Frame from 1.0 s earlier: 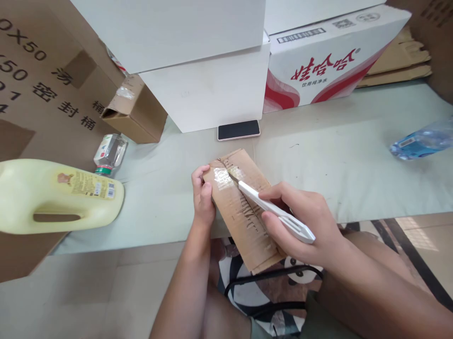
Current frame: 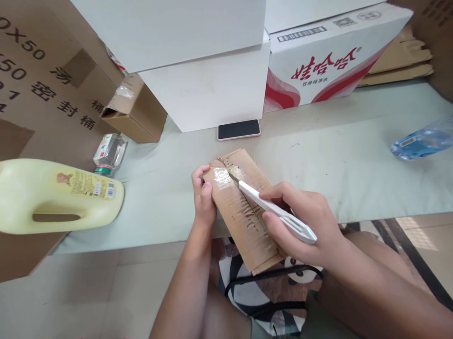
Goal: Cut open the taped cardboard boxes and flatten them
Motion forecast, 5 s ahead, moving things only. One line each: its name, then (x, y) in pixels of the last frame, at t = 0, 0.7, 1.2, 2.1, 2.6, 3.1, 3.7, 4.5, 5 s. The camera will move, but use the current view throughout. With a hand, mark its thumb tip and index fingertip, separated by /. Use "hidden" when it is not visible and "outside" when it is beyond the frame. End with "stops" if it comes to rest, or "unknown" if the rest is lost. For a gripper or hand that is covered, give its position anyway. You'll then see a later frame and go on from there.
small brown cardboard box: (248, 210) (248, 210) (249, 209) (249, 210) (236, 198) (223, 187) (238, 195) (243, 179) (244, 181)
white utility knife: (275, 208) (286, 223) (303, 234) (303, 244) (288, 167) (287, 173) stops
right hand: (266, 212)/(264, 207) (282, 221)/(280, 231) (295, 231)/(290, 235) (291, 240)/(288, 253) (278, 179)/(279, 167) (270, 228)/(252, 183) (254, 247)/(245, 210) (279, 187)/(267, 188) (283, 185)/(263, 174)

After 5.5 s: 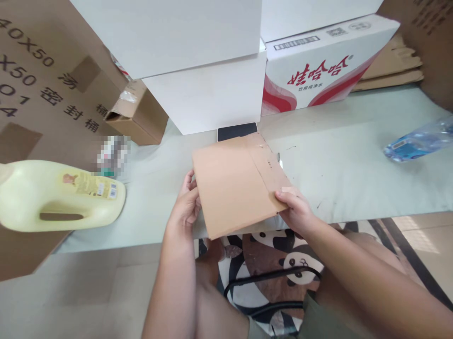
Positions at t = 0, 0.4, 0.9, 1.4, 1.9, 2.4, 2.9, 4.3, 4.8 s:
small brown cardboard box: (239, 184) (230, 179) (194, 156) (189, 153) (210, 148) (215, 147) (225, 147) (218, 149) (219, 148)
white utility knife: (280, 161) (280, 161) (278, 173) (259, 187) (230, 199) (233, 195) (237, 198) (232, 198) (231, 194)
left hand: (210, 186)/(199, 170) (198, 186)/(183, 167) (180, 179)/(144, 172) (197, 188)/(166, 176) (217, 188)/(196, 177) (223, 188)/(200, 178) (228, 189)/(208, 179) stops
right hand: (273, 190)/(260, 196) (284, 179)/(268, 176) (280, 188)/(274, 174) (264, 198)/(258, 180) (238, 211)/(232, 199) (240, 208)/(233, 208) (241, 202)/(234, 209) (233, 202)/(230, 212) (230, 197)/(227, 206)

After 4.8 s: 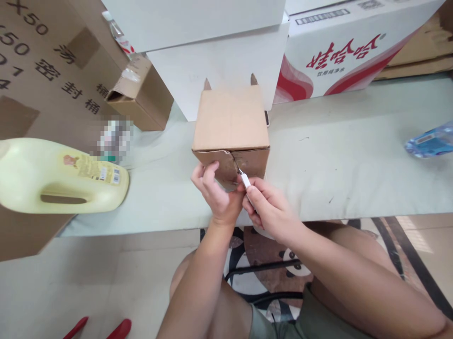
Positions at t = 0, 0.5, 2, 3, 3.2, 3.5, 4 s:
small brown cardboard box: (231, 132) (227, 135) (239, 136) (220, 139) (217, 141) (220, 138) (230, 161)
white utility knife: (246, 181) (243, 186) (257, 186) (252, 200) (252, 200) (284, 160) (303, 156)
left hand: (238, 177)/(216, 163) (236, 178)/(211, 167) (232, 174)/(229, 156) (187, 170)/(190, 159) (167, 164)/(163, 164) (166, 161)/(164, 165) (185, 161)/(193, 160)
right hand: (243, 184)/(238, 195) (243, 189)/(238, 202) (258, 190)/(251, 200) (253, 203)/(252, 214) (258, 205)/(251, 204) (288, 174)/(282, 157) (265, 186)/(273, 153)

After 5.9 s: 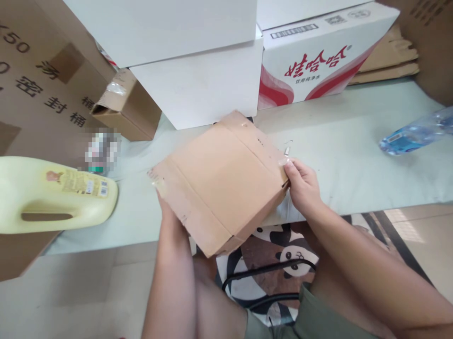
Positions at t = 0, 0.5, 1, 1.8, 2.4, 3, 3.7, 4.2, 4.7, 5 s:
small brown cardboard box: (221, 184) (234, 206) (251, 214) (229, 165) (229, 172) (322, 137) (326, 108) (328, 95) stops
right hand: (285, 162)/(276, 170) (276, 164)/(274, 157) unknown

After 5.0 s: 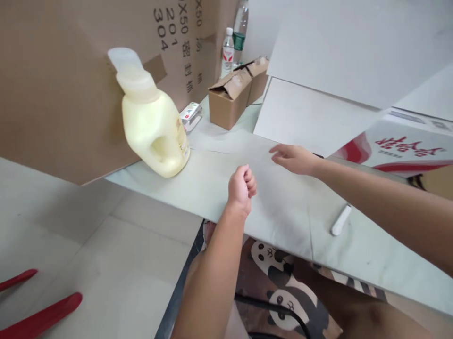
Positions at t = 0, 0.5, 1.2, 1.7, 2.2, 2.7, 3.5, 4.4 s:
narrow taped cardboard box: (230, 98) (237, 100) (317, 199) (311, 193) (306, 197) stops
left hand: (247, 166)/(242, 181) (241, 161)/(233, 182) (278, 173)/(284, 169) (286, 171)/(279, 172) (281, 172)/(274, 168) (279, 175)/(279, 172) stops
right hand: (272, 162)/(268, 154) (231, 116)/(238, 106) (351, 209)/(351, 203) (360, 209)/(350, 199) (366, 209)/(348, 200) (363, 209)/(344, 201) stops

